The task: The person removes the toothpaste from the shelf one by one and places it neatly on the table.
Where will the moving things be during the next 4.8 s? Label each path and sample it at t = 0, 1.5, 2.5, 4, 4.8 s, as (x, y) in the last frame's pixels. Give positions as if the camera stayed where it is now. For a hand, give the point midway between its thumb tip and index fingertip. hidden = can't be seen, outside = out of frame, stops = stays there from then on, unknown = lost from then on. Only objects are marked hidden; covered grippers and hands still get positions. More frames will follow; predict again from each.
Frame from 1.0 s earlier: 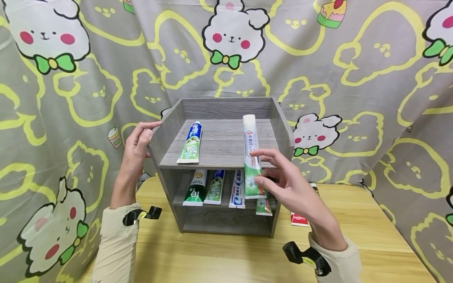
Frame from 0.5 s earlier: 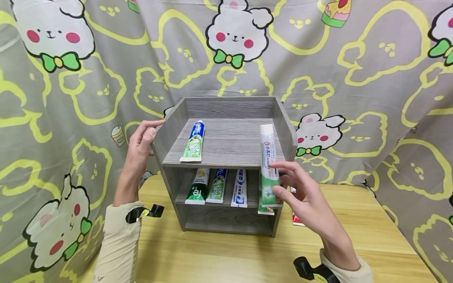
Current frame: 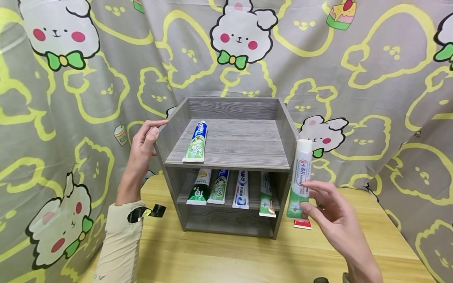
white and green toothpaste tube: (299, 179) (345, 181) (342, 198) (338, 206) (339, 209)
right hand: (305, 195) (349, 191) (346, 205) (346, 214) (346, 202)

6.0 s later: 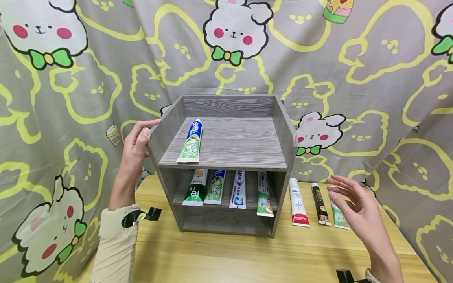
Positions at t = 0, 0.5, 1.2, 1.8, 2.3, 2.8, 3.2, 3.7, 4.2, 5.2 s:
blue and green Crest toothpaste tube: (192, 141) (192, 141) (192, 141) (192, 141) (192, 141) (191, 141) (191, 138) (191, 135) (195, 134) (213, 134)
right hand: (334, 187) (322, 194) (275, 187) (225, 158) (196, 144) (179, 141) (179, 148) (183, 147) (194, 134) (209, 144)

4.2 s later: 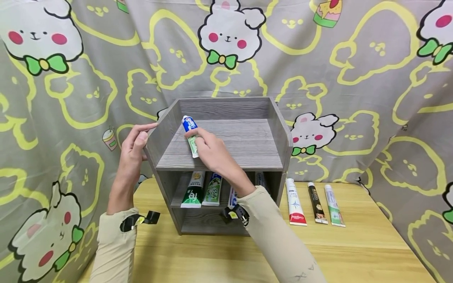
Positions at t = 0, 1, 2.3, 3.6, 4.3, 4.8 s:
blue and green Crest toothpaste tube: (192, 136) (210, 136) (261, 152) (347, 168) (352, 186) (354, 197)
right hand: (191, 136) (206, 146) (263, 172) (353, 184) (359, 195) (359, 207)

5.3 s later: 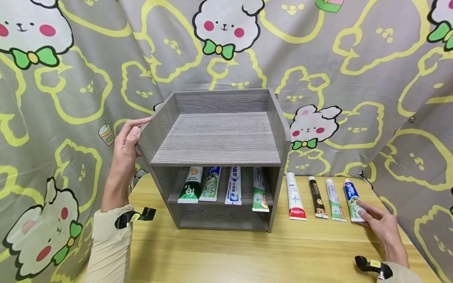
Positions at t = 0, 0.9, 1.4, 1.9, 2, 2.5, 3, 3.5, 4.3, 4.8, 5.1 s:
white and green toothpaste tube: (259, 189) (259, 189) (259, 189) (259, 189) (259, 189) (259, 189) (250, 188) (244, 184) (245, 197) (245, 201) (249, 203)
right hand: (358, 208) (365, 206) (342, 197) (289, 211) (278, 209) (251, 196) (248, 193) (249, 193) (253, 202) (256, 204) (254, 209)

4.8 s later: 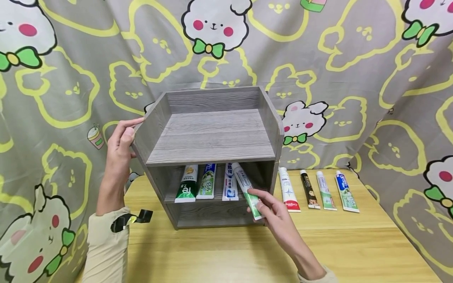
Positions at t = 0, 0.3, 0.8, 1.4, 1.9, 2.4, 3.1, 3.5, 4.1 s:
white and green toothpaste tube: (247, 191) (250, 193) (257, 197) (266, 208) (277, 221) (292, 227) (300, 232) (300, 235) (302, 238)
right hand: (253, 198) (252, 203) (256, 211) (267, 224) (283, 237) (296, 240) (303, 242) (303, 245) (303, 250)

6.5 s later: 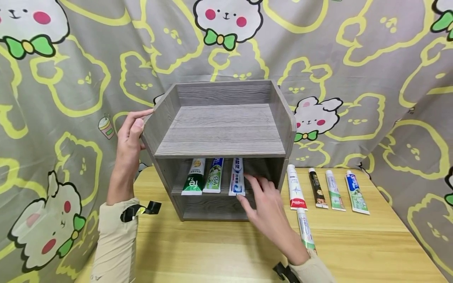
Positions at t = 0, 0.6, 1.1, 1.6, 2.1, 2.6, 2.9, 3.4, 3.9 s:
white toothpaste tube with blue lettering: (237, 177) (236, 175) (235, 175) (237, 177) (241, 181) (242, 187) (244, 191) (252, 203) (265, 212)
right hand: (241, 187) (230, 175) (233, 173) (236, 177) (241, 183) (245, 192) (245, 199) (251, 213) (265, 216)

